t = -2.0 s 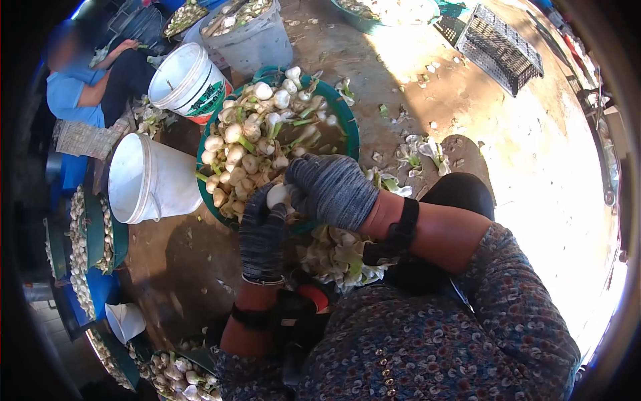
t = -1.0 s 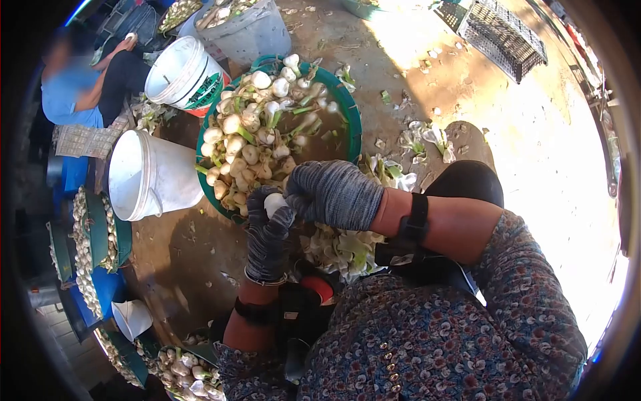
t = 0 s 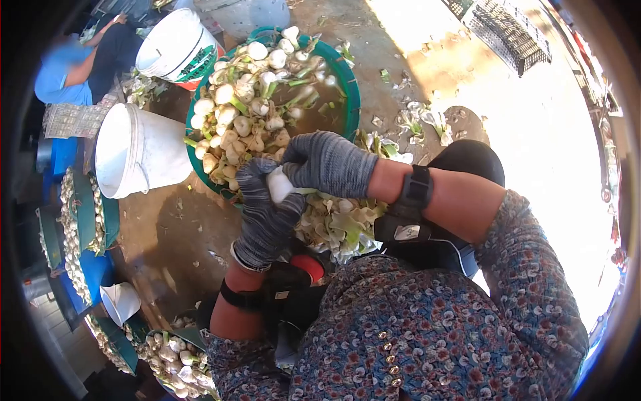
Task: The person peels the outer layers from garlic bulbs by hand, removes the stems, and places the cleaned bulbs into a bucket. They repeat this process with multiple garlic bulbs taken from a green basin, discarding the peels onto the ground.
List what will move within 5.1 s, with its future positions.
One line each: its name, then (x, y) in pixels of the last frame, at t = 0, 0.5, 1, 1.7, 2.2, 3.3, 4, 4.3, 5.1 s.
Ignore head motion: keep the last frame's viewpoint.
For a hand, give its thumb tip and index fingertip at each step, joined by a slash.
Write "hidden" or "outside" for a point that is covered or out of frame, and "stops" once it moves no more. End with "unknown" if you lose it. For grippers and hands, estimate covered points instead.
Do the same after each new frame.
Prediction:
white garlic bulb with green stem: (279, 185) (268, 173) (273, 172) (240, 160) (145, 17) hidden hidden hidden hidden
white garlic bulb with green stem: hidden hidden hidden hidden hidden (298, 107) (257, 160) (259, 160) (258, 166)
left hand: (296, 193)/(272, 164) (280, 190)/(256, 153) (272, 189)/(255, 156) (226, 165)/(240, 154) (152, 51)/(162, 49) (293, 122)/(292, 107) (264, 168)/(249, 147) (266, 169)/(248, 146) (247, 176)/(261, 154)
right hand: (288, 174)/(291, 164) (280, 157)/(282, 150) (281, 151)/(285, 150) (328, 198)/(326, 177) (338, 197)/(333, 183) (293, 130)/(298, 83) (283, 149)/(280, 135) (278, 153)/(279, 141) (298, 147)/(286, 125)

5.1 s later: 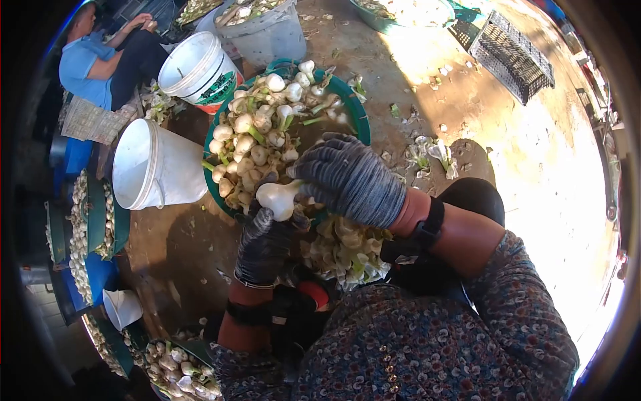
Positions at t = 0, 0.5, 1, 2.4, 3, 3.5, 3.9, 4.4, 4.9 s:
white garlic bulb with green stem: (276, 199) (289, 207) (287, 212) (274, 196) (302, 205) (312, 201) (305, 210) (261, 189) (276, 187)
left hand: (266, 207)/(279, 188) (289, 218)/(293, 195) (293, 228)/(288, 188) (279, 210)/(266, 174) (305, 213)/(295, 185) (310, 217)/(302, 189) (304, 224)/(294, 192) (243, 200)/(252, 189) (260, 193)/(281, 179)
right hand: (312, 185)/(303, 166) (312, 202)/(310, 189) (305, 202)/(305, 193) (355, 220)/(357, 207) (325, 199)/(323, 187) (302, 207)/(327, 195) (310, 206)/(318, 188) (293, 235)/(309, 245) (283, 201)/(306, 172)

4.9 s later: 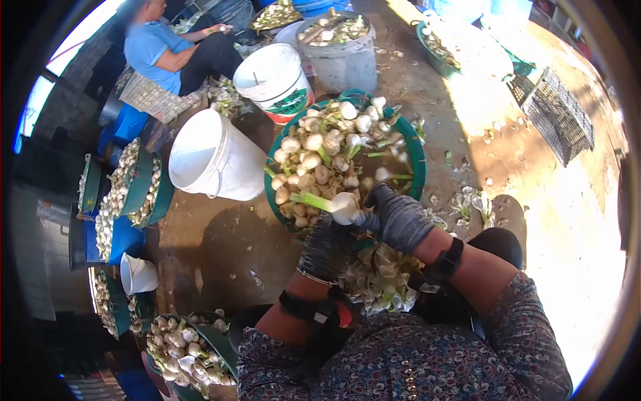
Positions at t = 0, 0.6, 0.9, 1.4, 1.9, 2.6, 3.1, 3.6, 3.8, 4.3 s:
white garlic bulb with green stem: (345, 208) (353, 207) (356, 206) (365, 213) (358, 213) (357, 218) (359, 219) (354, 225) (349, 221) (352, 228)
left hand: (329, 209)/(349, 201) (328, 218)/(358, 200) (374, 232)/(366, 211) (379, 226)/(375, 210) (357, 220)/(355, 200) (355, 229)/(349, 202) (361, 227)/(349, 206) (349, 233)/(350, 206) (347, 232)/(346, 209) (350, 240)/(350, 212)
right hand: (352, 221)/(372, 200) (378, 185)/(371, 197) (383, 205)/(389, 201) (392, 211)/(384, 184) (368, 224)/(371, 198) (400, 171)/(405, 169) (378, 221)/(379, 211) (429, 149)/(432, 148) (387, 195)/(395, 187) (411, 165)/(415, 161)

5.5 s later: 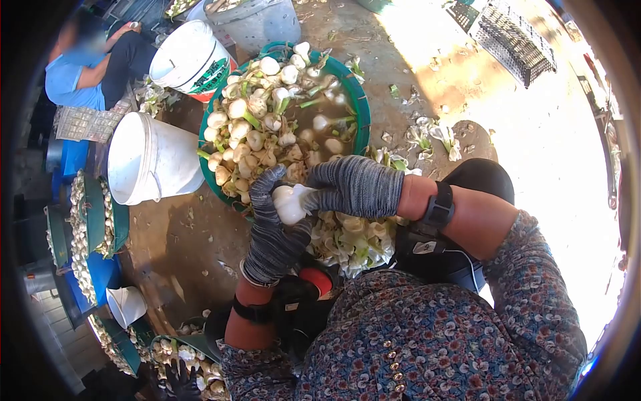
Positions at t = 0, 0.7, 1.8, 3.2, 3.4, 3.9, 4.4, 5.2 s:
white garlic bulb with green stem: (289, 204) (262, 199) (281, 178) (97, 162) hidden hidden hidden hidden
white garlic bulb with green stem: hidden hidden hidden hidden hidden hidden (297, 148) (276, 182)
left hand: (307, 207)/(282, 172) (289, 208)/(262, 171) (255, 178)/(293, 163) (113, 148)/(124, 134) (220, 98)/(228, 97) (335, 127)/(324, 124) (316, 154)/(312, 144) (284, 192)/(267, 171)
right hand: (315, 202)/(319, 189) (329, 158)/(334, 160) (303, 183)/(314, 171) (333, 235)/(326, 229) (344, 234)/(339, 229) (359, 193)/(354, 185) (314, 159)/(306, 120) (296, 170)/(301, 161)

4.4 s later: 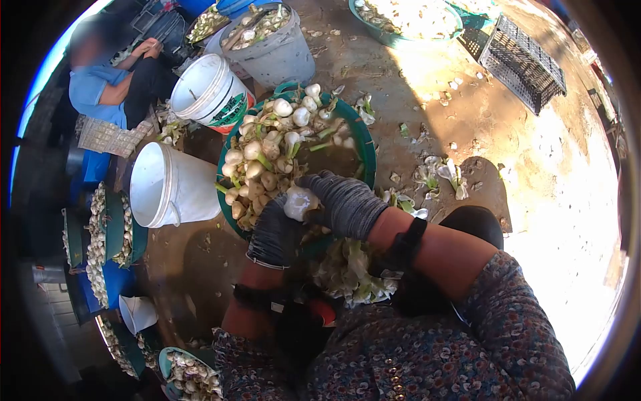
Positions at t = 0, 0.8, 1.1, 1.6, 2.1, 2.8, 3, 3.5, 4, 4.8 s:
white garlic bulb with green stem: (299, 204) (280, 233) (282, 234) (274, 232) (283, 233) (278, 244) (284, 246) (302, 249) (294, 241) (232, 216)
left hand: (316, 211)/(313, 199) (287, 242)/(274, 222) (282, 246)/(272, 222) (280, 240)/(269, 221) (286, 242)/(275, 219) (264, 257)/(275, 224) (278, 259)/(285, 231) (311, 272)/(297, 224) (302, 258)/(286, 229) (206, 206)/(230, 199)
right hand: (313, 215)/(307, 178) (297, 226)/(302, 217) (304, 206)/(312, 200) (298, 224)/(301, 214) (301, 225)/(305, 217) (333, 175)/(337, 157) (310, 242)/(299, 226) (310, 232)/(314, 224) (298, 229)/(312, 222) (340, 272)/(340, 261)

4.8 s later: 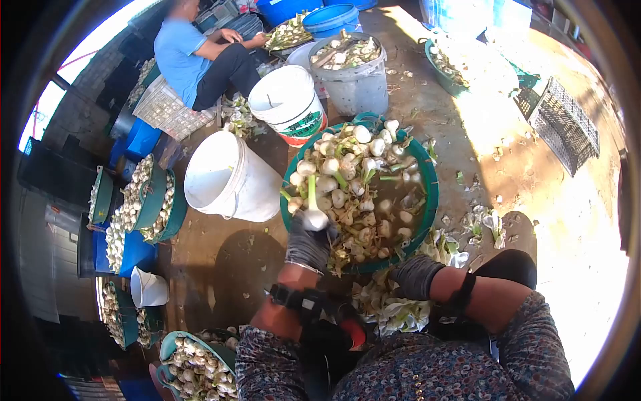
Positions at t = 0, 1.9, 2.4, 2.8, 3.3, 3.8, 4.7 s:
white garlic bulb with green stem: hidden (390, 237) (369, 241) (368, 244) (353, 238) (363, 240) (367, 247)
left hand: (292, 203)/(315, 202) (379, 220)/(385, 213) (370, 245)/(366, 232) (372, 259)/(369, 243) (354, 246)/(351, 233) (369, 249)/(356, 240) (376, 254)/(356, 246)
right hand: (400, 290)/(400, 281) (395, 252)/(391, 214) (389, 237)/(390, 227) (383, 239)/(390, 233) (418, 197)/(417, 192) (384, 244)/(385, 236) (385, 248)/(386, 238)

